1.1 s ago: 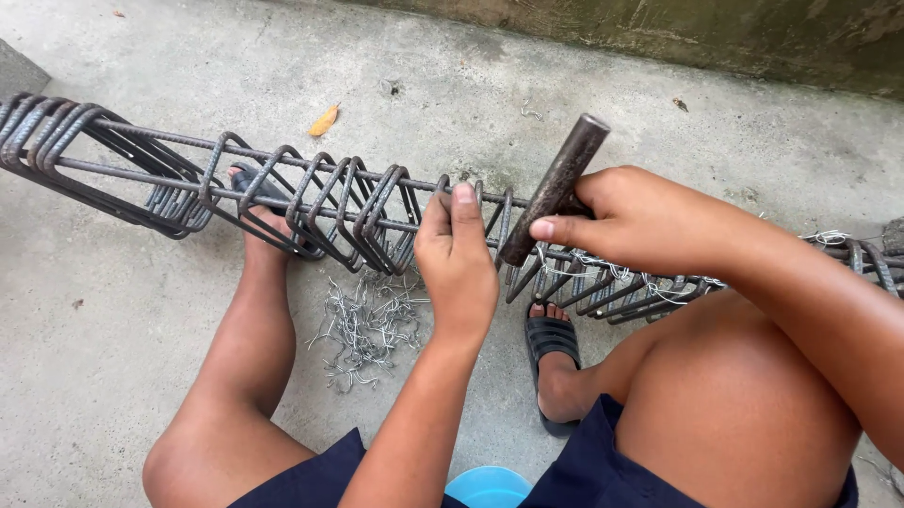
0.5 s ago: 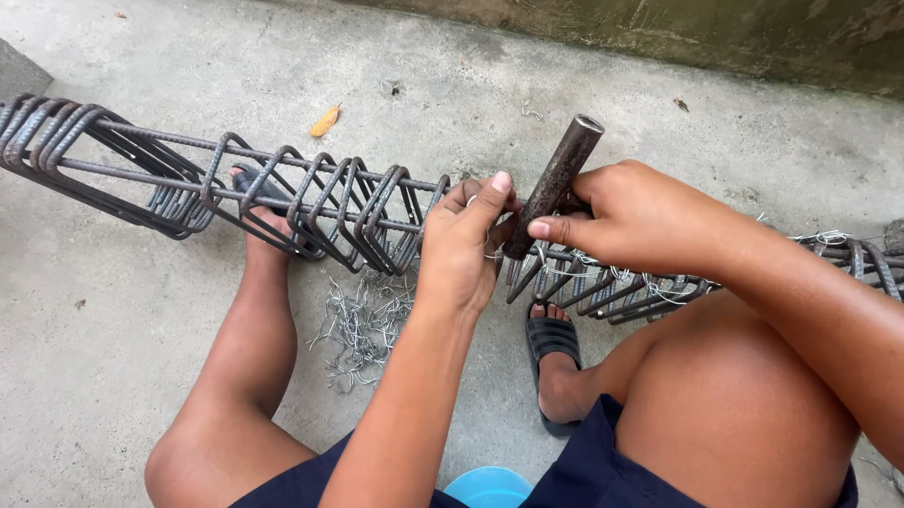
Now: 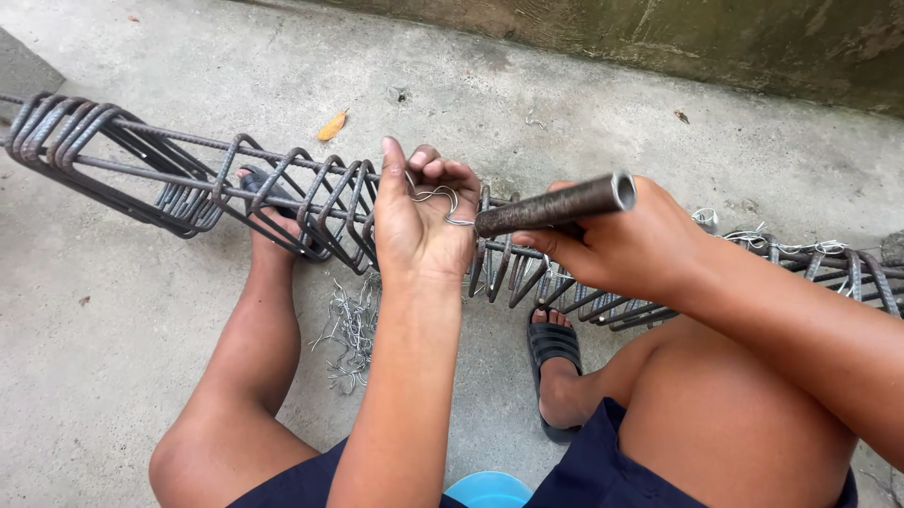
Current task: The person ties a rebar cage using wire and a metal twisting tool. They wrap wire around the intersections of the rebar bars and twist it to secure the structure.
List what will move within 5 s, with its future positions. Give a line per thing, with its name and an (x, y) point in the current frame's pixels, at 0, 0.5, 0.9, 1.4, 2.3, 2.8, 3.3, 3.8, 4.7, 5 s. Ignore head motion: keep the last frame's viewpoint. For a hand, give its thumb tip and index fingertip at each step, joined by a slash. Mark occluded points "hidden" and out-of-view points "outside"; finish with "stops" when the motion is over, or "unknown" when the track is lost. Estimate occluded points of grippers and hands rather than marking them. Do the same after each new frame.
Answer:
T-handled metal twisting tool: (554, 209) (563, 263) (569, 280) (579, 286) (536, 223) (538, 202) (513, 239) (514, 264) (570, 227) (570, 242)
piece of tie wire: (444, 199) (449, 199) (500, 216) (411, 265) (460, 270) (474, 268) (503, 292) hidden hidden hidden
left hand: (380, 146)/(401, 156) (380, 163)/(411, 184) (475, 209)/(517, 202) (411, 261)/(432, 258) (474, 277)/(483, 260) (470, 275)/(491, 271) (518, 287)/(529, 292) (506, 305)/(526, 305) (530, 326)/(556, 324) (521, 325)/(559, 326)
right hand: (530, 242)/(540, 233) (554, 263)/(566, 247) (562, 259)/(584, 254) (547, 307)/(581, 294) (530, 243)/(538, 264) (532, 234)/(532, 230) (509, 275)/(492, 264) (514, 292)/(509, 289) (561, 294)/(561, 293) (556, 298)/(560, 295)

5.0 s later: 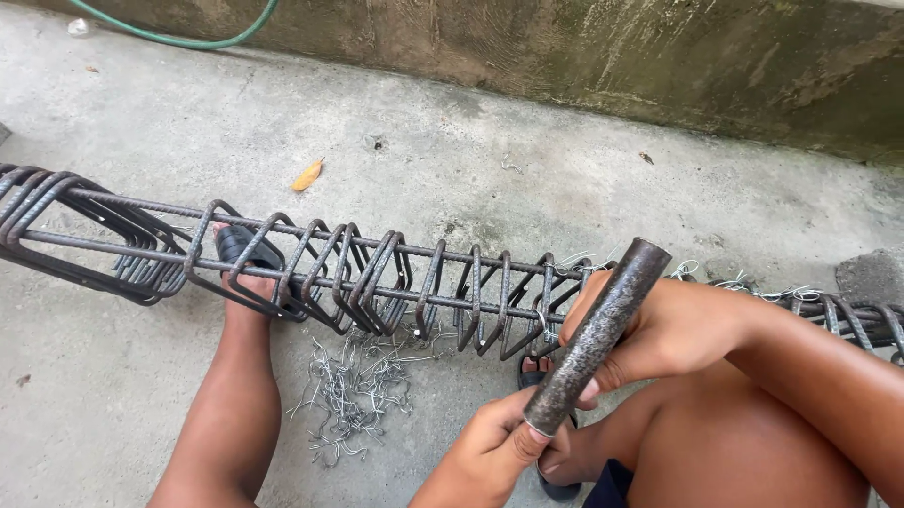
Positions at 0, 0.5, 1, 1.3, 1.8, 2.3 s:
T-handled metal twisting tool: (597, 336) (520, 383) (509, 385) (515, 421) (521, 435) (534, 408)
piece of tie wire: hidden hidden (489, 393) (493, 417) (496, 414) (499, 412)
left hand: (548, 423)/(582, 414) (508, 415)/(537, 426) (482, 402)/(481, 393) (488, 428)/(512, 420) (491, 416)/(531, 470) (487, 426)/(518, 403)
right hand: (589, 399)/(593, 395) (538, 408)/(521, 426) (538, 393)/(547, 396) (543, 420)/(542, 409) (555, 446)/(560, 437) (557, 430)/(570, 402)

